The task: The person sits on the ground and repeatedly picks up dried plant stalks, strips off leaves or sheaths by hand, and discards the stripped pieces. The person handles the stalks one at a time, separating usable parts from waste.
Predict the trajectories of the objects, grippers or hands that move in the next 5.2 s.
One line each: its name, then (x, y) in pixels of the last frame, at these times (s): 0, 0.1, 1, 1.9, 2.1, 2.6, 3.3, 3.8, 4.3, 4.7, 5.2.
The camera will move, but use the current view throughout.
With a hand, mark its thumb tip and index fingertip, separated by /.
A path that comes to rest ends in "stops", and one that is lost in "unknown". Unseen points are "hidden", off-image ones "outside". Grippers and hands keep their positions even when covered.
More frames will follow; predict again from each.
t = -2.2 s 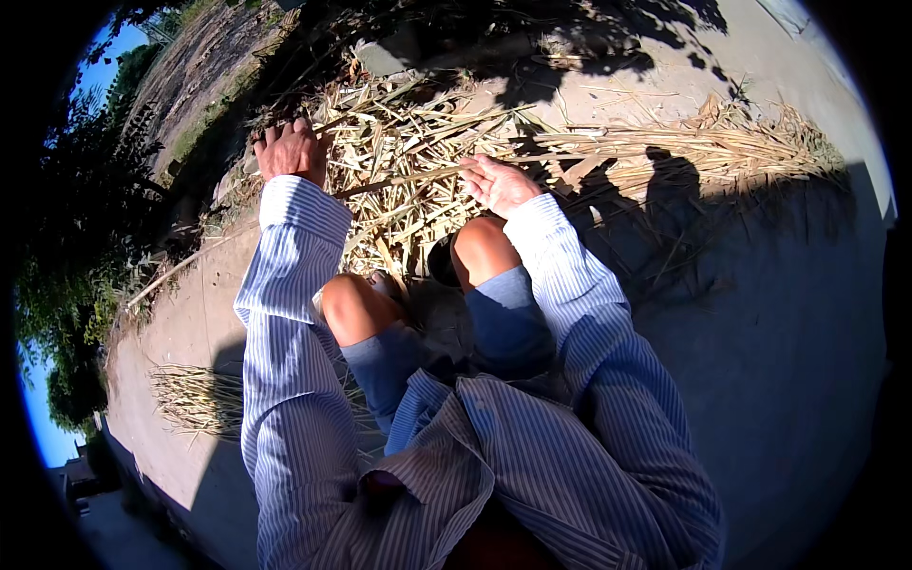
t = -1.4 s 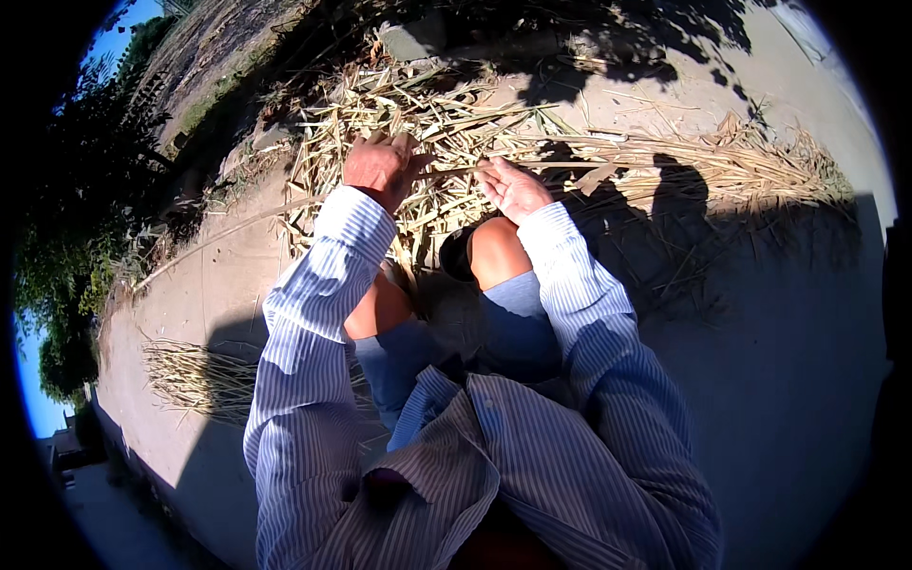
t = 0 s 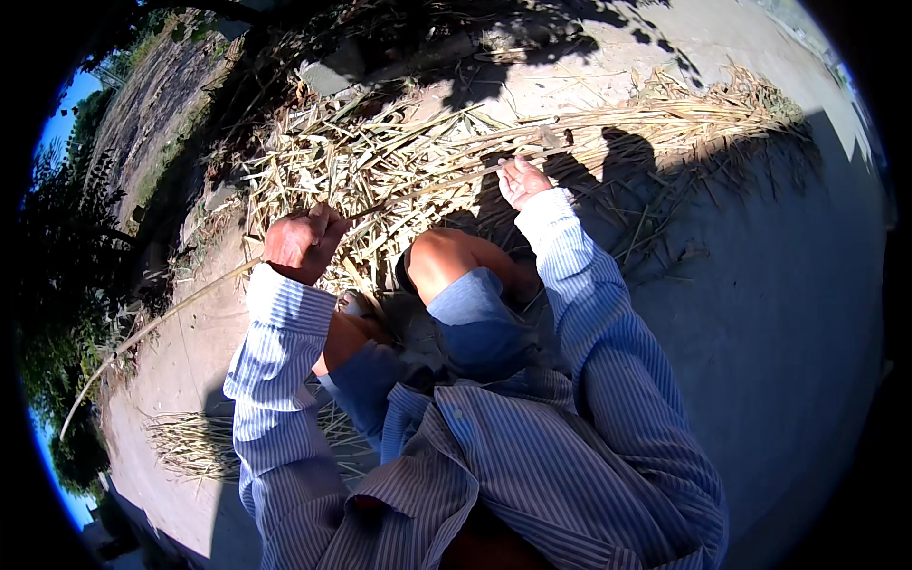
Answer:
long dried reed stalk with leaves: (385, 204) (390, 204) (385, 205) (387, 206) (390, 207) (378, 213) (357, 214) (348, 189) (297, 148) (331, 164) (344, 109)
left hand: (345, 225)/(334, 227) (346, 225)/(334, 228) (355, 214)/(339, 215) (379, 220)/(361, 215) (353, 228)/(336, 227) (345, 237)/(328, 242) (276, 268)/(262, 271) (202, 319)/(193, 327) (198, 298)/(190, 301) (290, 216)/(282, 218) (282, 188)/(278, 183)
right hand: (512, 154)/(505, 157) (485, 164)/(476, 167) (468, 167)/(461, 173) (465, 166)/(457, 169) (487, 158)/(482, 159) (441, 173)/(434, 179) (465, 159)/(464, 165) (430, 137)/(428, 145) (329, 103)/(339, 96) (421, 86)/(427, 84) (574, 80)/(566, 76)

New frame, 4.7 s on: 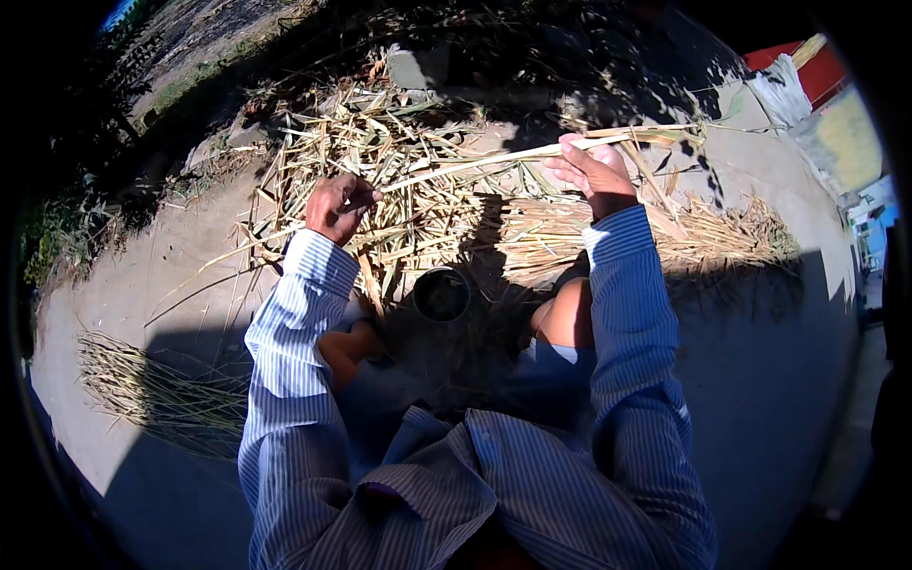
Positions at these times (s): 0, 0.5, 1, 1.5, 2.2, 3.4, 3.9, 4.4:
long dried reed stalk with leaves: (449, 168) (478, 122) (451, 151) (450, 161) (402, 170) (503, 150) (487, 142) (477, 161)
left hand: (379, 197)/(366, 195) (380, 164)/(378, 157) (383, 170)/(378, 166) (452, 302)/(442, 286) (447, 240)/(449, 226) (417, 113)/(413, 115) (420, 157)/(411, 152) (451, 176)/(444, 166)
right hand: (565, 145)/(559, 141) (651, 184)/(645, 178) (574, 134)/(561, 132) (593, 136)/(586, 133) (605, 143)/(595, 140) (572, 137)/(566, 142) (585, 138)/(576, 142) (526, 144)/(515, 149)

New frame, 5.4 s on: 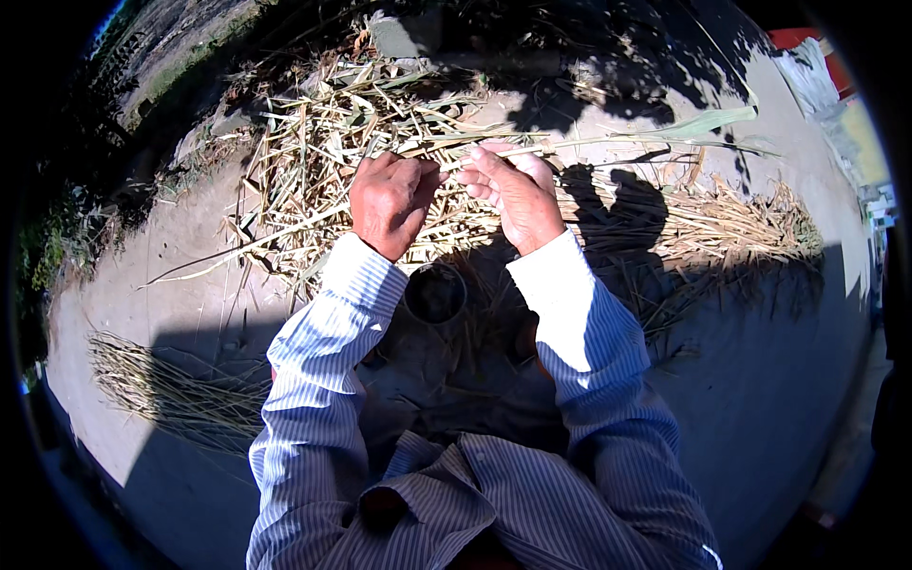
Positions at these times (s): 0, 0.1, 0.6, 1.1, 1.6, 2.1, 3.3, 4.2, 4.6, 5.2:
long dried reed stalk with leaves: (449, 167) (451, 164) (429, 164) (442, 171) (449, 142) (453, 171) (445, 181) (432, 145) (425, 136) (428, 161)
left hand: (441, 183)/(434, 167) (425, 163)/(414, 156) (385, 184)/(369, 165) (312, 149)/(303, 149) (387, 169)/(381, 164) (477, 178)/(463, 173) (336, 139)/(339, 144) (380, 144)/(364, 144) (338, 159)/(330, 153) (464, 165)/(458, 150)
right hand: (484, 150)/(481, 147) (490, 149)/(486, 146) (512, 139)/(512, 137) (529, 138)/(529, 135) (546, 128)/(543, 129) (512, 144)/(506, 134) (536, 141)/(530, 138) (526, 130)/(523, 130) (571, 118)/(565, 122) (532, 128)/(514, 138)

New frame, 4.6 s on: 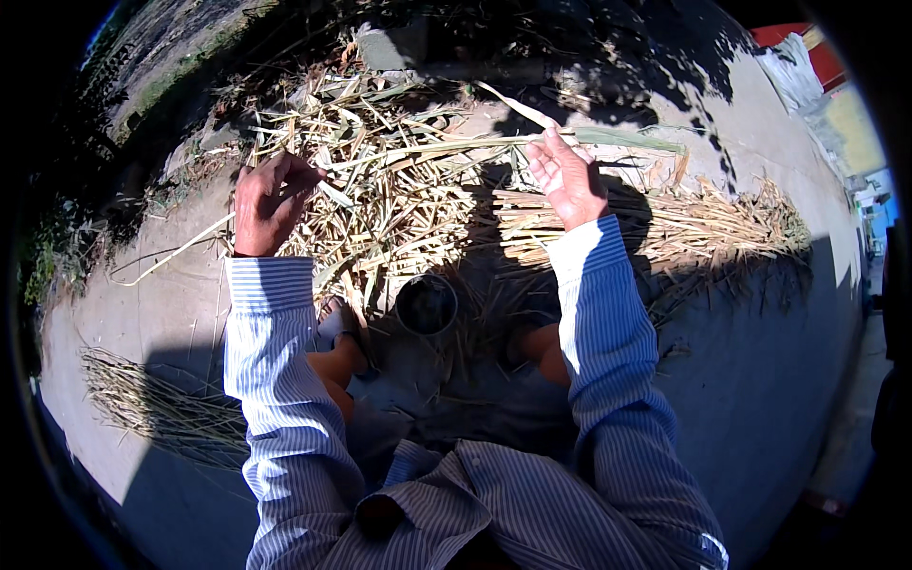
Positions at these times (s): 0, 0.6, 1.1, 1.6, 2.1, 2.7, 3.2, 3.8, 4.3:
long dried reed stalk with leaves: (413, 151) (417, 177) (437, 182) (408, 185) (407, 185) (400, 207) (416, 221) (415, 209) (424, 206)
left hand: (330, 177)/(321, 171) (452, 180)/(446, 166) (428, 187)/(405, 167) (312, 158)/(306, 165) (363, 205)/(363, 211) (450, 193)/(433, 191) (391, 151)/(388, 153) (449, 191)/(447, 195) (409, 181)/(392, 167)
right hand: (556, 130)/(549, 133) (518, 142)/(500, 151) (526, 143)/(508, 155) (529, 133)/(516, 145) (526, 132)/(525, 135) (501, 159)/(496, 152) (513, 156)/(508, 159) (501, 163)/(506, 160) (524, 161)/(530, 162)

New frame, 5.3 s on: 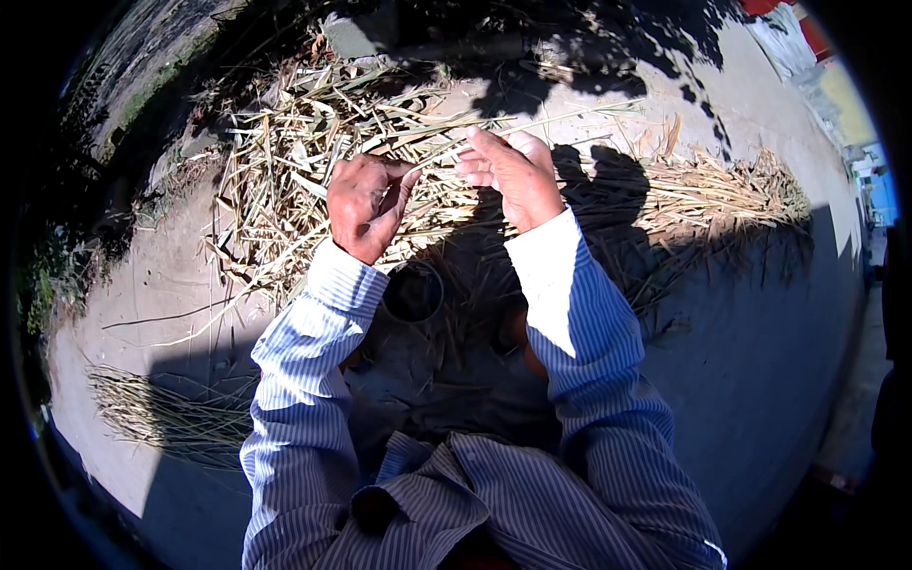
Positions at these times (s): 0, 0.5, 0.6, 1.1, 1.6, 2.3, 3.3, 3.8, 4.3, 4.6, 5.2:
long dried reed stalk with leaves: (392, 185) (360, 194) (359, 190) (343, 219) (346, 230) (327, 224) (296, 240) (259, 260) (170, 372) (156, 374) (203, 449)
left hand: (408, 172)/(395, 167) (404, 175)/(391, 173) (389, 178)/(374, 175) (430, 167)/(420, 158) (435, 172)/(427, 173) (317, 134)/(307, 128) (393, 207)/(384, 189) (237, 291)/(229, 281) (144, 402)/(133, 403) (122, 426)/(111, 428) (248, 432)/(244, 431)
right hand: (477, 129)/(478, 139) (472, 126)/(473, 129) (503, 116)/(503, 117) (481, 125)/(477, 132) (470, 136)/(461, 138) (486, 133)/(470, 140) (520, 110)/(516, 121) (748, 90)/(735, 94) (703, 167)/(697, 170) (615, 185)/(608, 184) (375, 443)/(371, 406)

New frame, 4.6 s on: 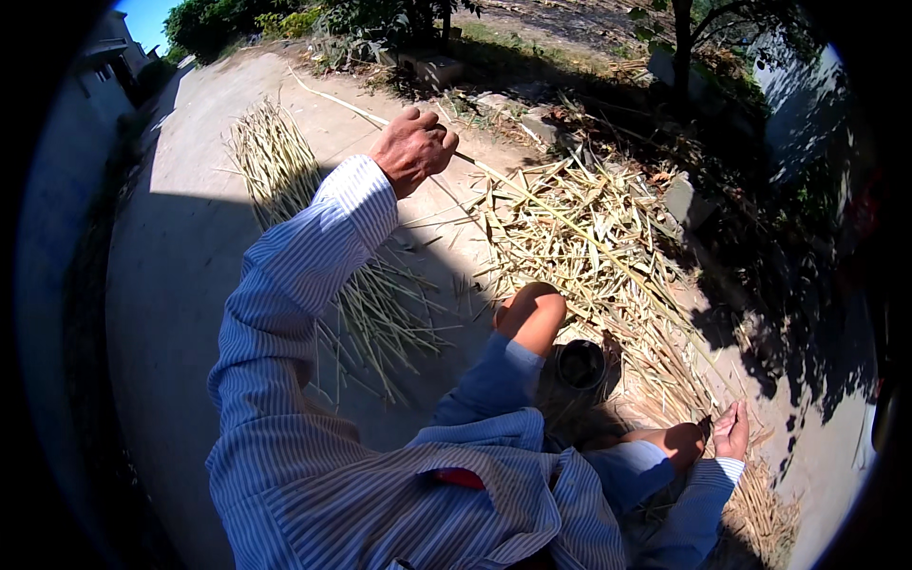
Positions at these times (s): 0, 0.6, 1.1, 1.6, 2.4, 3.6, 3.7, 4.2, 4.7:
long dried reed stalk with leaves: (542, 204) (332, 251) hidden hidden hidden hidden hidden hidden hidden
long dried reed stalk: hidden hidden hidden hidden (654, 474) (712, 365) (706, 364) (699, 342) (718, 346)
left hand: (435, 159)/(435, 146) (378, 293)/(376, 289) (421, 284)/(429, 278) (630, 308)/(639, 304) (611, 365)/(623, 359) (699, 340)/(702, 337) (690, 308)/(688, 304) (669, 279)/(672, 273) (691, 308)/(691, 297)
right hand: (743, 399)/(739, 398) (629, 384)/(619, 372) (649, 481)/(646, 479) (631, 449)/(627, 450) (642, 471)/(641, 472) (709, 355)/(699, 347) (714, 362)/(703, 355) (712, 348)/(690, 344) (724, 356)/(711, 355)

